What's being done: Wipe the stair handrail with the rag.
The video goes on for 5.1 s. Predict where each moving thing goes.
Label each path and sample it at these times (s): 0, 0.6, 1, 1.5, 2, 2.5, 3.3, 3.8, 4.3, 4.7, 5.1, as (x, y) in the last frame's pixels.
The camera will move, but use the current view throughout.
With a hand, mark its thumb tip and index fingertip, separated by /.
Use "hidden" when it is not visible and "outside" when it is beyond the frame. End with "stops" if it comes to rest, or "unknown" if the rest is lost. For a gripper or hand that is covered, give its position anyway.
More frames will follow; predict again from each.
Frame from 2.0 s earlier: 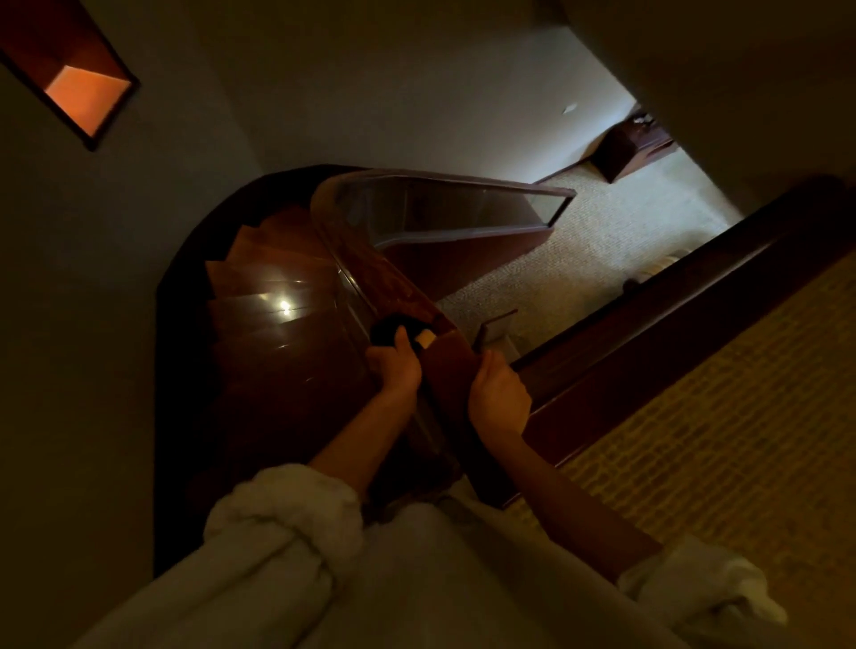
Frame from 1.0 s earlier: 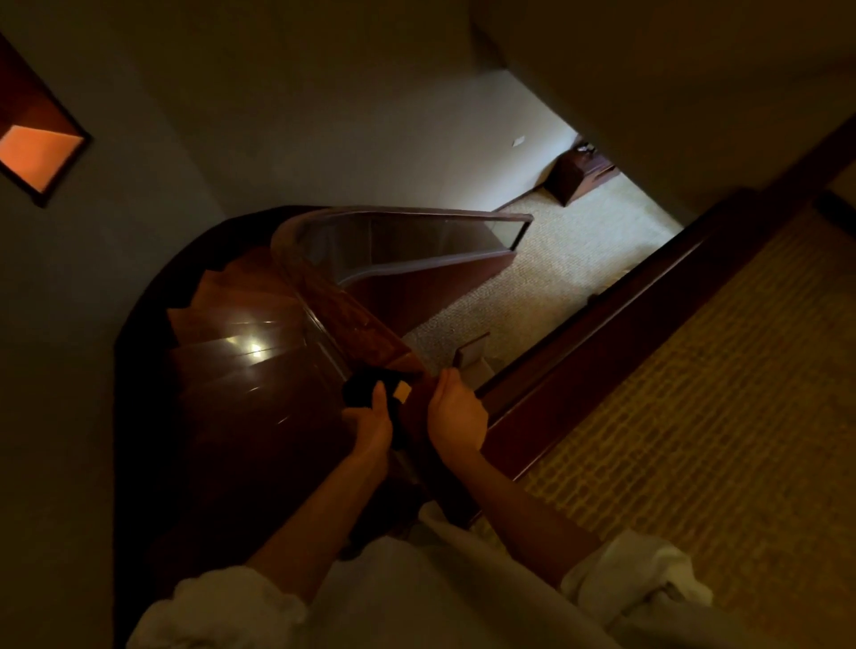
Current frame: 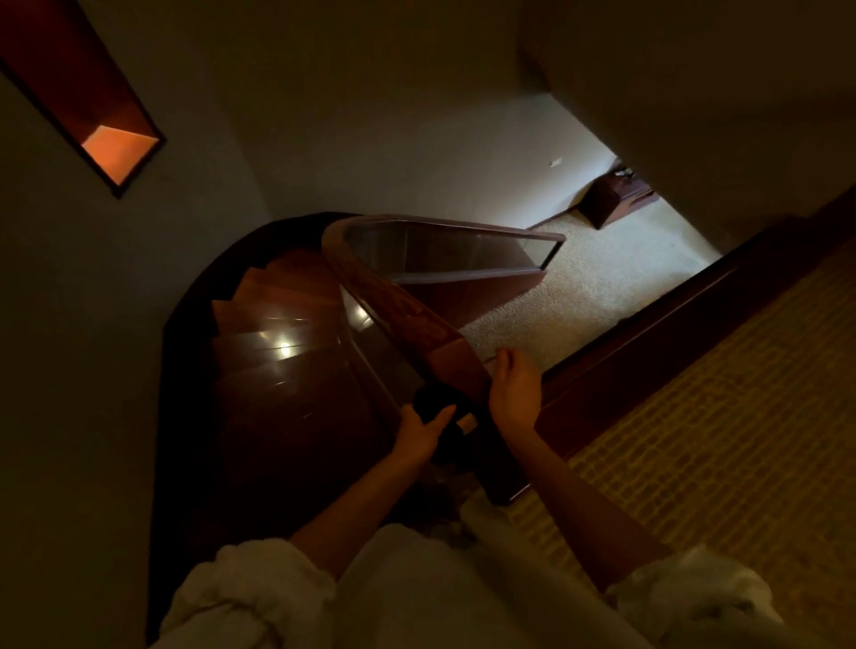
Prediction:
black rag: (441, 412) (481, 358) (453, 349) (434, 331) (452, 341) (445, 330) (464, 345) (411, 337) (416, 339) (421, 353) (417, 345)
left hand: (456, 403)/(419, 403) (443, 381)/(437, 344) (400, 361)/(404, 377) (403, 369)/(403, 380) (406, 366)/(408, 380) (403, 373)/(408, 380) (408, 369)/(413, 372) (402, 335)/(411, 348) (435, 329)/(395, 343) (441, 348)/(412, 359) (428, 324)/(395, 348)
right hand: (501, 351)/(493, 355) (491, 313)/(506, 319) (457, 307)/(474, 310) (412, 303)/(441, 320) (431, 326)/(447, 333) (424, 311)/(429, 318) (438, 341)/(477, 317) (405, 312)/(412, 312) (450, 295)/(441, 325) (457, 289)/(450, 315) (453, 294)/(453, 308)

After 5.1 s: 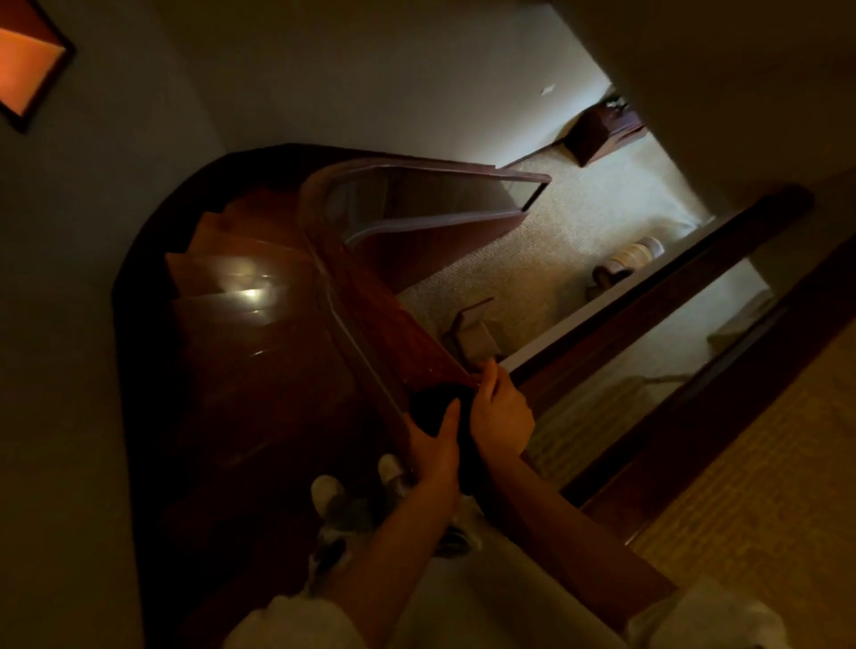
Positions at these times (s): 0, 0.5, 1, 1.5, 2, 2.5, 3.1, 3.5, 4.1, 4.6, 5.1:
black rag: (439, 409) (432, 399) (409, 366) (393, 347) (426, 403) (442, 364) (420, 331) (396, 304) (408, 314) (457, 361) (434, 344)
left hand: (455, 392)/(409, 403) (441, 388)/(416, 395) (419, 354)/(391, 368) (404, 334)/(374, 352) (427, 382)/(433, 391) (387, 390)/(393, 394) (399, 333)/(405, 340) (394, 339)/(398, 346) (395, 337)/(403, 347) (395, 344)/(401, 363) (396, 345)/(402, 363)
right hand: (488, 360)/(482, 366) (486, 371)/(478, 389) (487, 368)/(476, 388) (485, 366)/(473, 387) (432, 375)/(434, 371) (430, 374)/(457, 355) (400, 326)/(409, 336) (373, 297)/(394, 314) (388, 309)/(407, 314) (432, 361)/(464, 345) (411, 351)/(451, 331)

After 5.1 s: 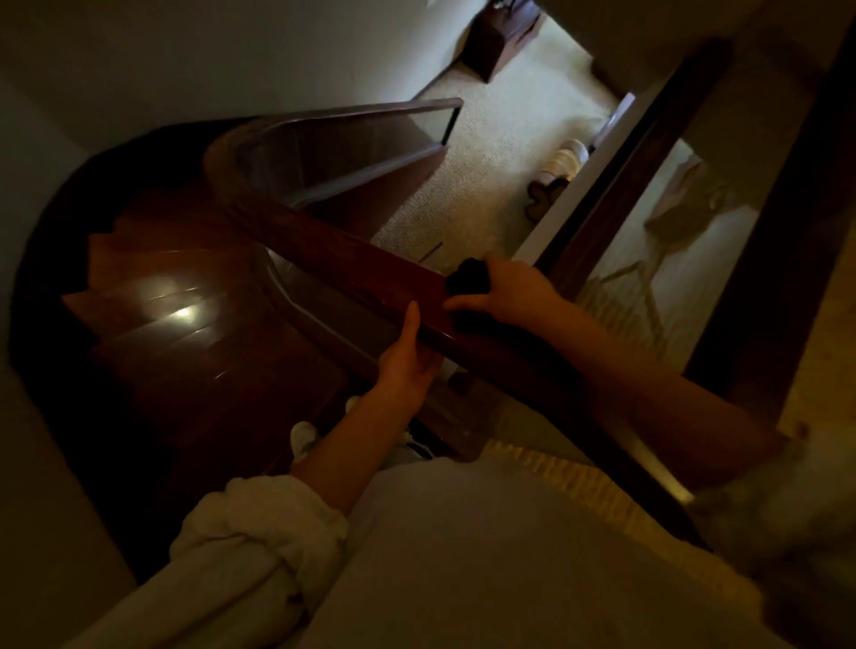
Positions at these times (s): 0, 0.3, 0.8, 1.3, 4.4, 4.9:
black rag: (468, 289) (492, 305) (416, 321) (396, 309) (435, 318) (426, 310)
left hand: (422, 304)/(429, 326) (421, 304)/(429, 325) (372, 338)/(377, 339) (343, 345)/(353, 345) (442, 312)/(423, 331) unknown
right hand: (446, 305)/(479, 267) (467, 326)/(503, 279) (420, 341)/(425, 276) (412, 328)/(401, 273) (455, 279)/(464, 286) unknown

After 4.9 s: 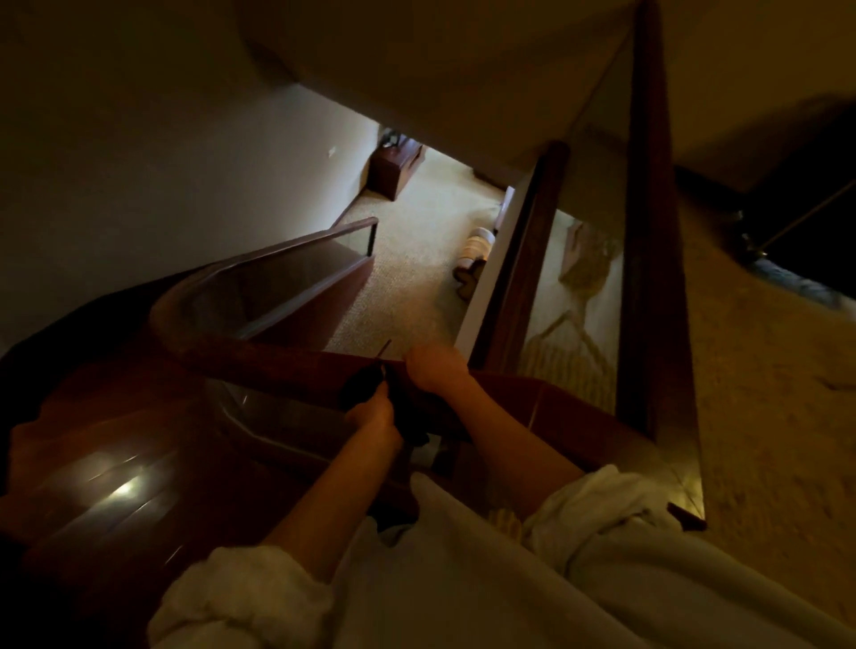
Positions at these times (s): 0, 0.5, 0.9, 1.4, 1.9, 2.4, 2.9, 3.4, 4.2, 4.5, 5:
black rag: (395, 394) (384, 390) (373, 403) (379, 386) (364, 387) (378, 374) (392, 381) (398, 376) (365, 413) (368, 413) (353, 408)

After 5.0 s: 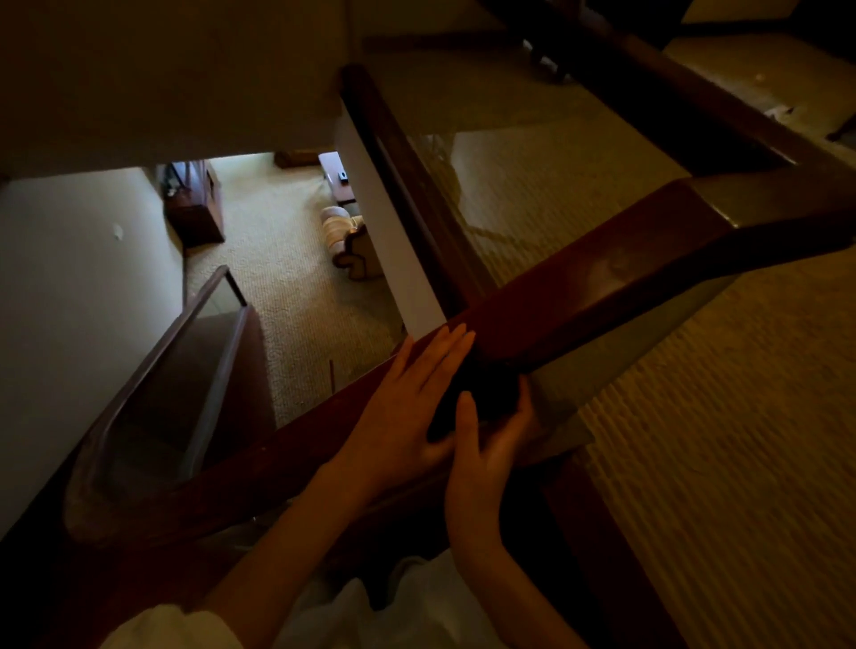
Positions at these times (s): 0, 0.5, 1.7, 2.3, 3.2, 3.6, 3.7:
black rag: (481, 392) (470, 380) (402, 344) (322, 443) (348, 438) (351, 441) (382, 428)
left hand: (476, 416)/(467, 330) (378, 472)/(376, 349) (327, 480)/(311, 407) (320, 459)/(315, 414) (311, 485)/(317, 413) stops
right hand: (464, 397)/(516, 370) (445, 354)/(531, 366) (392, 333)/(406, 304) (303, 424)/(361, 416) (329, 414)/(391, 415) (329, 417)/(394, 423) (356, 403)/(428, 411)

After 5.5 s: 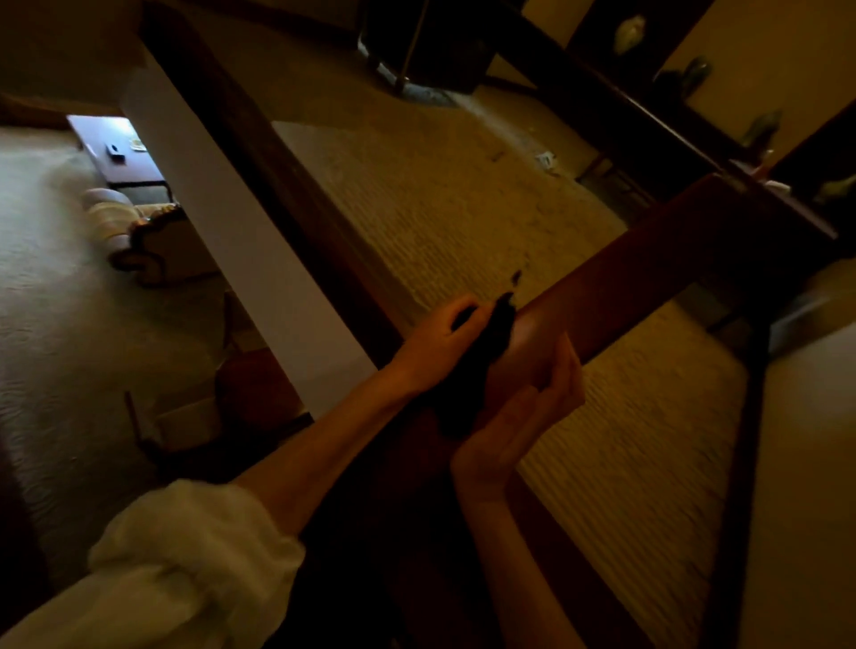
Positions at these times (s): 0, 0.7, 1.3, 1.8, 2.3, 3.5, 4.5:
black rag: (479, 359) (453, 376) (454, 367) (309, 496) (272, 508) (176, 551) (80, 610)
left hand: (494, 311)/(491, 330) (477, 322)/(475, 357) (470, 337)/(467, 322) (251, 398)/(272, 387) outside outside/(128, 643) outside
right hand: (538, 382)/(553, 344) (521, 382)/(530, 348) (526, 373)/(530, 344) (302, 408)/(285, 387) (173, 547)/(215, 506) (99, 606)/(106, 600) (50, 641)/(22, 617)

